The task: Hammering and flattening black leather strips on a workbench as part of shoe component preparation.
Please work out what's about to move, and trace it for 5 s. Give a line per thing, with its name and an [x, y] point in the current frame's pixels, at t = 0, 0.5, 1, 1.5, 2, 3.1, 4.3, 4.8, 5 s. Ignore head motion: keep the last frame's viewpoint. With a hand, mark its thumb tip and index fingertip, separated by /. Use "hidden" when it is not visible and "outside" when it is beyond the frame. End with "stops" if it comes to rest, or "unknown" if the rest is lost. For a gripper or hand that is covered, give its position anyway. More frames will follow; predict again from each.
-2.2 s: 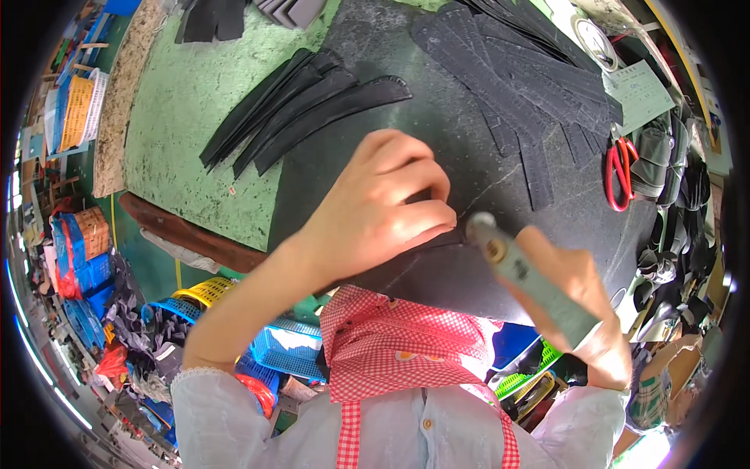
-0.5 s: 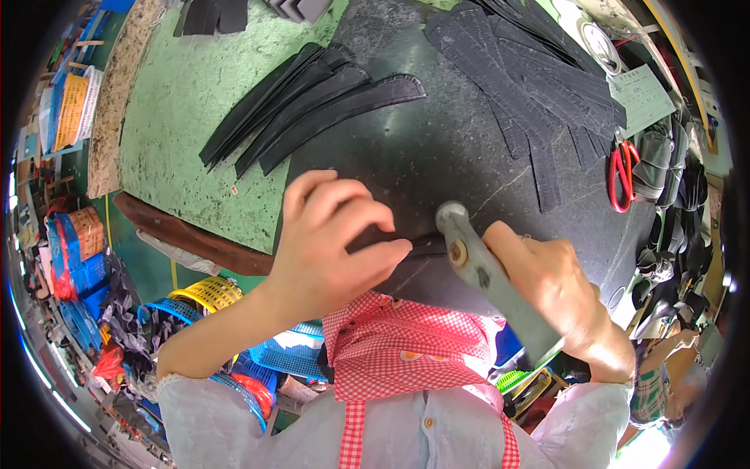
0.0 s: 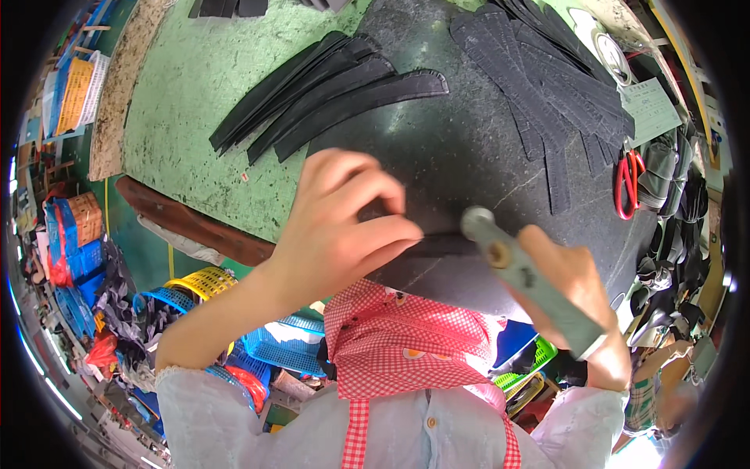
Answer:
metal hammer: [527, 279] [513, 309] [495, 293] [467, 284] [451, 270] [594, 215] [528, 288] [489, 282] [490, 264]
black leather strip: [429, 244] [456, 255] [430, 243] [397, 232] [360, 216] [319, 75] stops
black leather strip: [513, 80] [513, 80] [513, 80] [513, 80] [513, 80] [548, 168] [437, 230] [402, 206] [412, 217]
left hand: [398, 243]/[407, 232] [430, 248]/[446, 246] [400, 239]/[422, 228] [374, 226]/[393, 212] [368, 229]/[381, 216] [502, 172]/[522, 158] [424, 238]/[449, 231] [393, 225]/[414, 211] [377, 215]/[398, 205]
right hand: [504, 281]/[516, 266] [501, 303]/[512, 288] [486, 283]/[502, 273] [463, 278]/[474, 261] [441, 264]/[454, 241] [567, 216]/[572, 207] [509, 283]/[520, 266] [475, 274]/[490, 260] [468, 262]/[485, 245]

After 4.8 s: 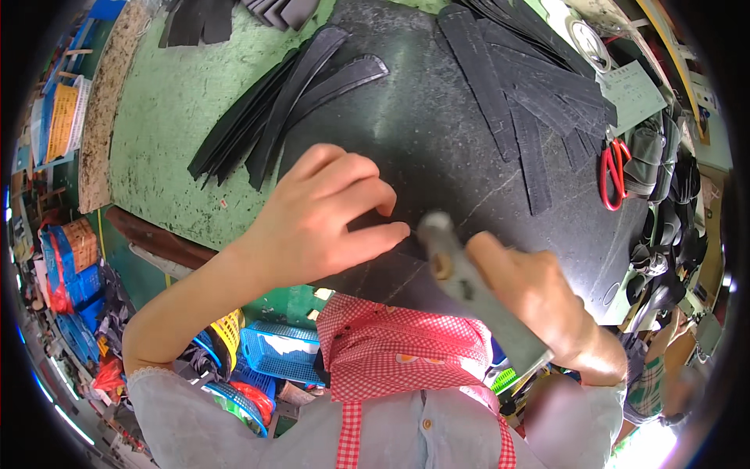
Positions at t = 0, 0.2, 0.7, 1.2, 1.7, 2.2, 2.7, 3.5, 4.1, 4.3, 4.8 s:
metal hammer: [473, 291] [472, 275] [442, 256] [404, 239] [411, 215] [469, 323] [514, 275] [493, 282] [506, 270] [544, 273] [519, 273]
black leather strip: [381, 220] [392, 231] [356, 226] [323, 223] [335, 227] [426, 279] [432, 280] [423, 285] [422, 284] [412, 227] [412, 223]
left hand: [376, 238]/[395, 224] [360, 228]/[377, 219] [334, 221]/[342, 206] [315, 215]/[322, 201] [327, 219]/[328, 204] [430, 240]/[451, 222] [416, 243]/[442, 240] [410, 245]/[422, 231] [413, 253]/[422, 240] [430, 245]/[442, 238] [421, 250]/[435, 240]
right hand: [459, 284]/[474, 269] [449, 273]/[467, 255] [418, 263]/[431, 243] [383, 247]/[396, 226] [396, 235]/[408, 220] [462, 320]/[473, 305] [497, 273]/[510, 263] [479, 278]/[491, 264] [484, 272]/[502, 263] [509, 277]/[523, 265] [499, 278]/[509, 262]

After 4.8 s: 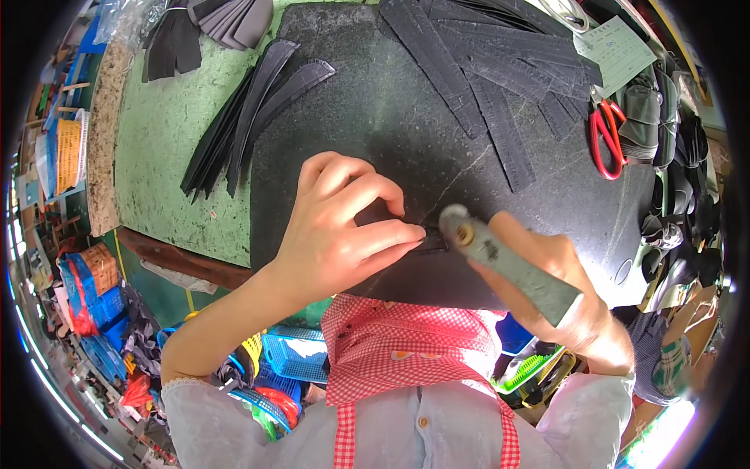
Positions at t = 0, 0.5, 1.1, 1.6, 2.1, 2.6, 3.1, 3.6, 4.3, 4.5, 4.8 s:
metal hammer: [502, 258] [493, 258] [471, 264] [443, 279] [514, 321] [517, 294] [497, 287] [469, 280] [429, 241] [553, 190] [567, 199]
black leather strip: [381, 216] [367, 213] [385, 244] [378, 252] [434, 278] [449, 263] [423, 251] [396, 244] [389, 247] [353, 160] [317, 129]
black leather strip: [436, 64] [436, 64] [436, 64] [436, 64] [436, 64] [436, 64] [436, 64] [436, 64] [436, 64] [436, 64] [446, 81]
left hand: [400, 243]/[409, 231] [391, 246]/[400, 234] [372, 254]/[380, 244] [349, 262]/[357, 252] [430, 258]/[443, 248] [415, 258]/[437, 254] [390, 246]/[410, 237] [369, 240]/[382, 227] [425, 293]/[440, 280] [327, 186]/[340, 169] [434, 105]/[470, 69]
right hand: [479, 264]/[490, 247] [471, 268]/[483, 252] [456, 268]/[467, 250] [430, 281]/[444, 265] [498, 318]/[508, 301] [489, 303]/[503, 286] [479, 290]/[489, 271] [451, 273]/[464, 259] [422, 254]/[429, 234] [516, 213]/[507, 182] [539, 208]/[541, 196]

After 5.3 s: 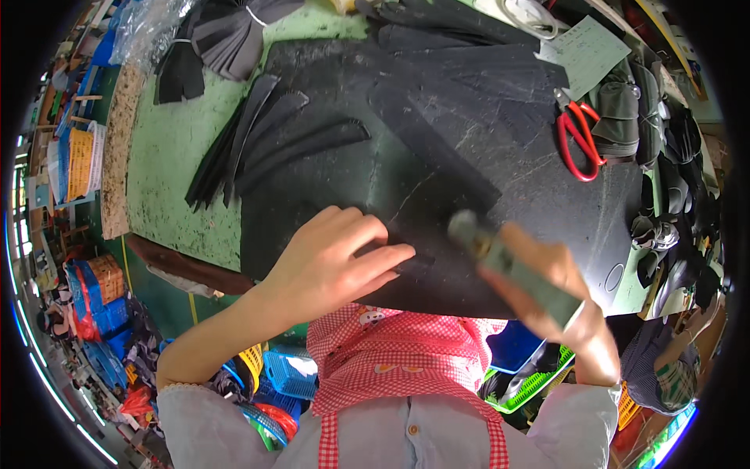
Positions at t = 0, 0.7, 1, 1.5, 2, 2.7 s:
metal hammer: [509, 265] [485, 299] [476, 286] [449, 271] [424, 269] [375, 272]
black leather strip: [381, 249] [385, 254] [371, 245] [366, 261] [345, 255] [311, 247]
left hand: [385, 276]/[408, 252] [394, 270]/[417, 262] [388, 267]/[401, 260] [362, 255]/[370, 246] [339, 254]/[345, 243] [301, 249]/[303, 234]
right hand: [482, 278]/[498, 259] [470, 305]/[484, 287] [463, 300]/[478, 284] [438, 291]/[448, 269] [405, 287]/[415, 264] [366, 275]/[373, 256]

